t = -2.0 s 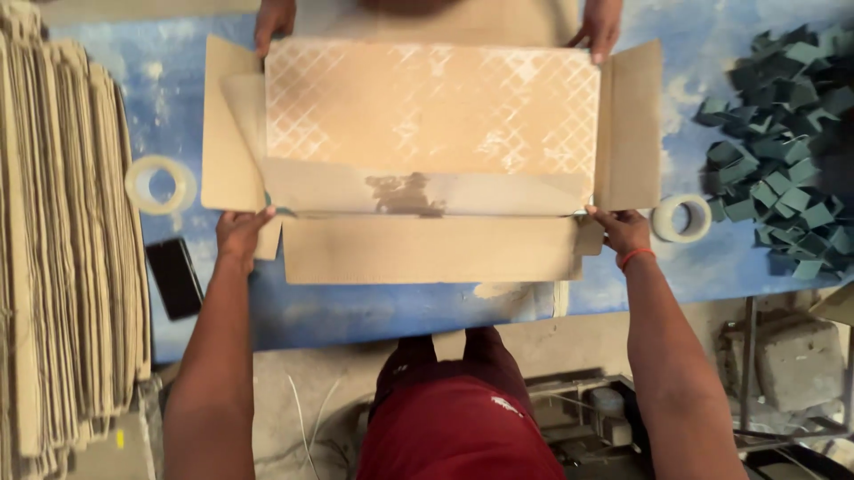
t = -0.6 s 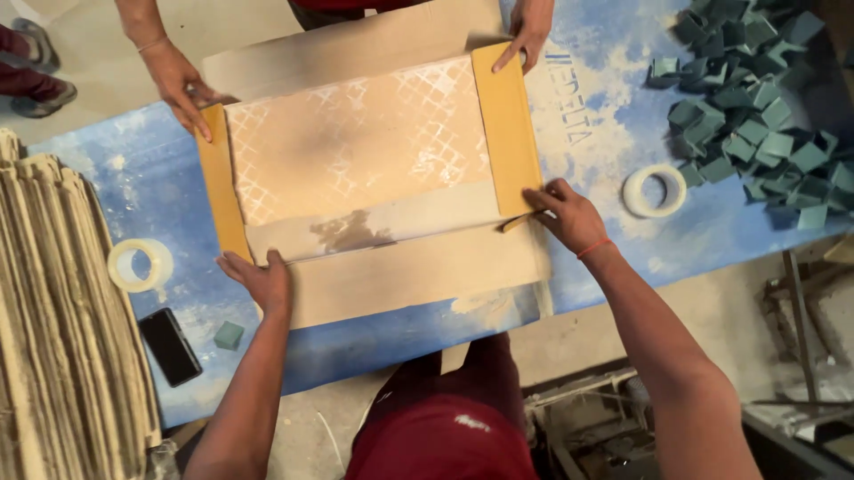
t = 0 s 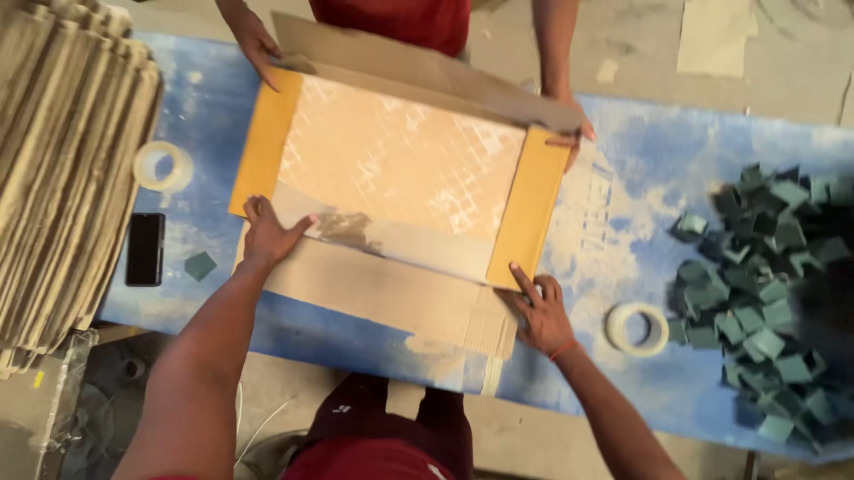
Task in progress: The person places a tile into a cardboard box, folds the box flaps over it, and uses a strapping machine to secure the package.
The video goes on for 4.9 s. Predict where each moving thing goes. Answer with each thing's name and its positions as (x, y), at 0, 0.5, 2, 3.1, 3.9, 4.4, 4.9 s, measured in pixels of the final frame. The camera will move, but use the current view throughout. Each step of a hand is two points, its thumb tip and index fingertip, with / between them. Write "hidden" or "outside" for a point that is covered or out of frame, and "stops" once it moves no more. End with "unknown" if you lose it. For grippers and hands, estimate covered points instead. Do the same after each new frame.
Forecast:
yellow cardboard box: (398, 187) (404, 181) outside outside outside outside outside
beige tile stack: (398, 173) (403, 184) outside outside outside outside outside
left hand: (310, 213)/(250, 190) (279, 228)/(268, 169) unknown
right hand: (530, 313)/(503, 289) (505, 276)/(534, 260) outside outside outside outside outside

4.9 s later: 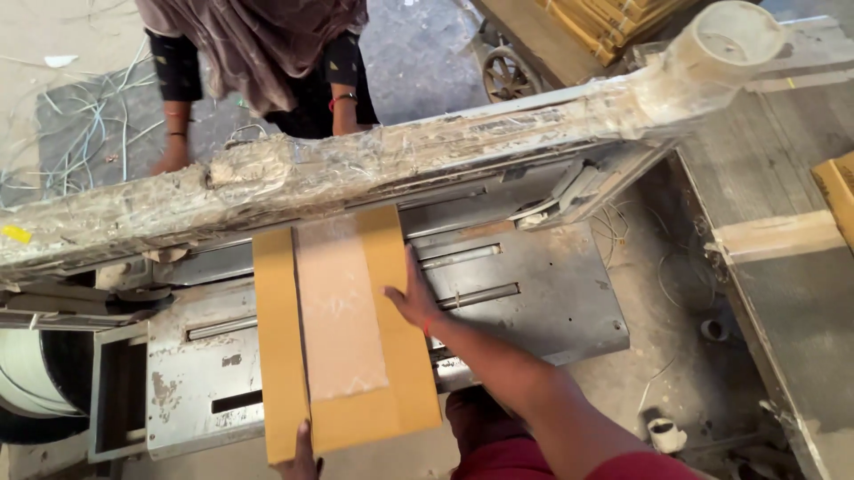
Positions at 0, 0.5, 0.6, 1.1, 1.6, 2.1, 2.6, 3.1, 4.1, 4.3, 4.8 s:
yellow cardboard box: (342, 313) (330, 299) (326, 305) (321, 296) (257, 382) outside hidden hidden hidden hidden hidden
beige tile stack: (339, 304) (330, 284) (328, 289) (326, 275) (277, 339) hidden hidden hidden hidden hidden hidden
right hand: (381, 289)/(411, 246) (392, 381)/(423, 335) (392, 383)/(422, 335) (392, 376)/(418, 325) (312, 418)/(280, 381) outside outside outside outside outside outside

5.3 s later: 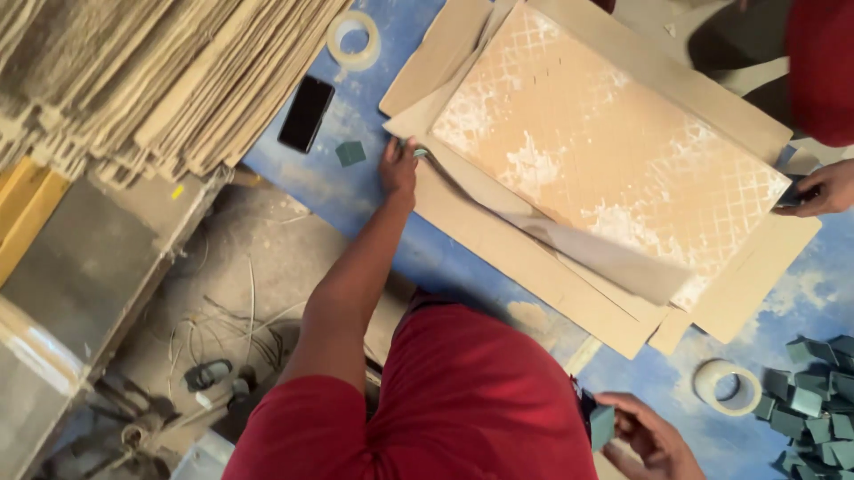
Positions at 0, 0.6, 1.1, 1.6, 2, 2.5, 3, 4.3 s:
yellow cardboard box: (600, 173) (600, 173) (600, 173) (600, 173) (615, 189) (610, 191) (619, 175) (629, 172)
beige tile stack: (607, 153) (607, 153) (607, 153) (607, 153) (624, 179) (619, 178) (619, 162) (625, 170)
green corner protector: (418, 152) (440, 140) (430, 146) (428, 149) (435, 152) (434, 156) hidden hidden
green corner protector: (599, 424) (659, 371) (702, 340) (686, 322) (690, 321) (682, 324) hidden hidden
left hand: (415, 142)/(405, 135) (440, 134)/(438, 131) (430, 139)/(428, 134) (428, 146)/(425, 143) (430, 148)/(429, 144) (430, 153)/(428, 149) (438, 144)/(433, 134) (515, 157)/(460, 111)
right hand: (600, 450)/(593, 403) (654, 387)/(660, 378) (705, 345)/(703, 342) (697, 329)/(689, 320) (694, 328)/(691, 318) (692, 329)/(689, 322) (693, 319)/(697, 319) (659, 311)/(665, 295)

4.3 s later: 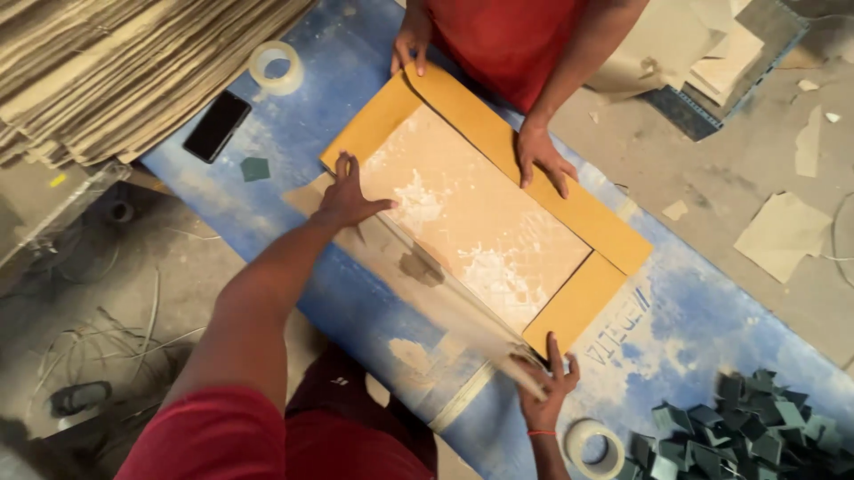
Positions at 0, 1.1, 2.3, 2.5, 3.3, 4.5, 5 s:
yellow cardboard box: (474, 227) (462, 221) outside outside outside outside outside
beige tile stack: (470, 224) (461, 222) outside outside outside outside outside
left hand: (389, 201)/(344, 151) (357, 153)/(352, 150) unknown
right hand: (513, 370)/(518, 354) (523, 337)/(546, 331) outside outside outside outside outside

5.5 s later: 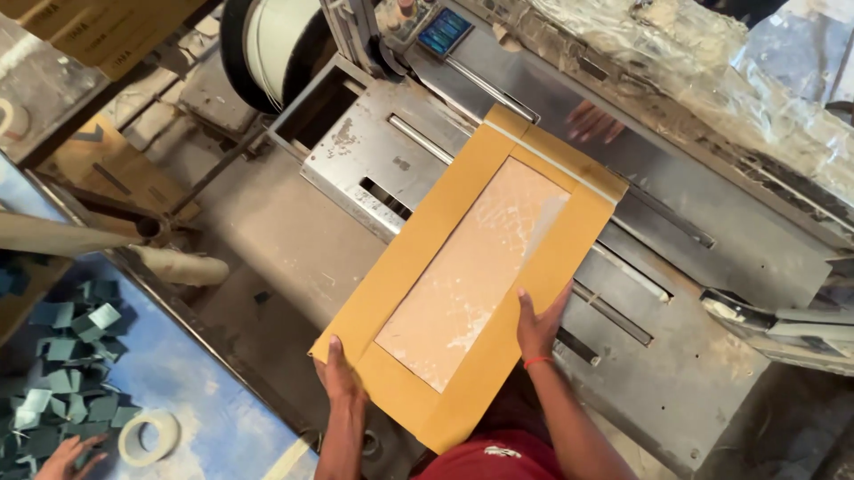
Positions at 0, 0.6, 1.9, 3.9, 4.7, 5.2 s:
yellow cardboard box: (471, 273) (531, 200) (550, 164) outside stops
beige tile stack: (471, 273) (536, 188) (552, 159) outside stops
green corner protector: hidden hidden hidden hidden (114, 322) (90, 413)
left hand: (337, 336)/(333, 327) (416, 225)/(388, 234) (376, 210)/(381, 209) unknown
right hand: (521, 290)/(570, 278) (571, 223)/(620, 212) (481, 317)/(514, 266) (109, 330)/(88, 317) (99, 316)/(99, 317) (98, 413)/(103, 415)

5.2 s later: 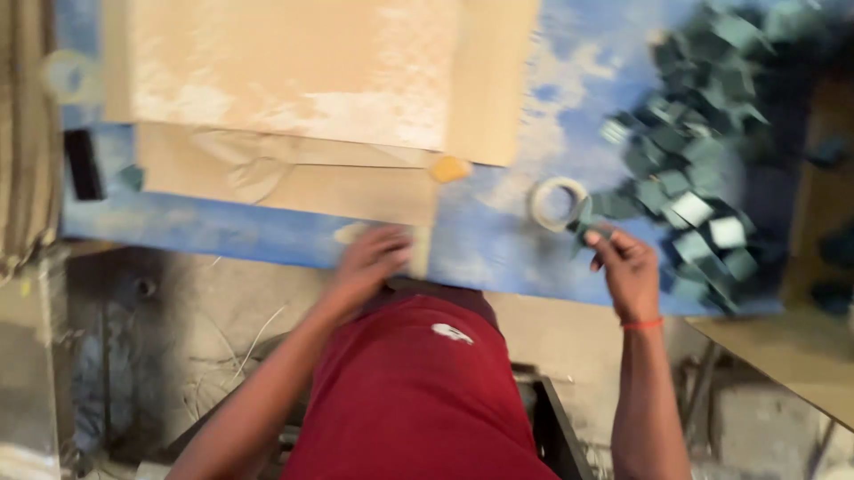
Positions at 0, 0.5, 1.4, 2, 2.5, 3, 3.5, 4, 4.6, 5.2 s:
yellow cardboard box: (307, 80) (307, 80) (307, 80) (307, 80) (317, 78) (314, 77) (312, 70) (308, 111) (315, 89) (326, 74)
beige tile stack: (294, 60) (294, 60) (294, 60) (294, 60) (308, 59) (301, 58) (299, 56) (300, 93) (302, 71) (313, 67)
yellow cardboard box: (307, 80) (307, 80) (307, 80) (307, 80) (308, 76) (304, 75) (302, 67) (300, 109) (306, 87) (317, 68)
green corner protector: (591, 236) (298, 216) (201, 132) (180, 129) (186, 126) (181, 127) hidden hidden hidden hidden
green corner protector: (587, 240) (276, 254) (311, 335) (468, 156) (471, 160) (461, 163) hidden hidden hidden hidden
left hand: (398, 256)/(395, 234) (303, 214)/(326, 207) (194, 123)/(195, 124) (171, 120)/(177, 123) (182, 125)/(164, 134) (176, 121)/(177, 123) (207, 132)/(168, 116) (240, 120)/(175, 115) (244, 120)/(175, 96) (229, 124)/(164, 50)
right hand: (581, 243)/(579, 235) (288, 246)/(283, 238) (320, 340)/(321, 313) (469, 156)/(469, 157) (466, 154)/(479, 172) (451, 162)/(473, 170) (453, 191)/(467, 153) (445, 172)/(435, 166) (438, 184)/(428, 164) (430, 147)/(480, 115)

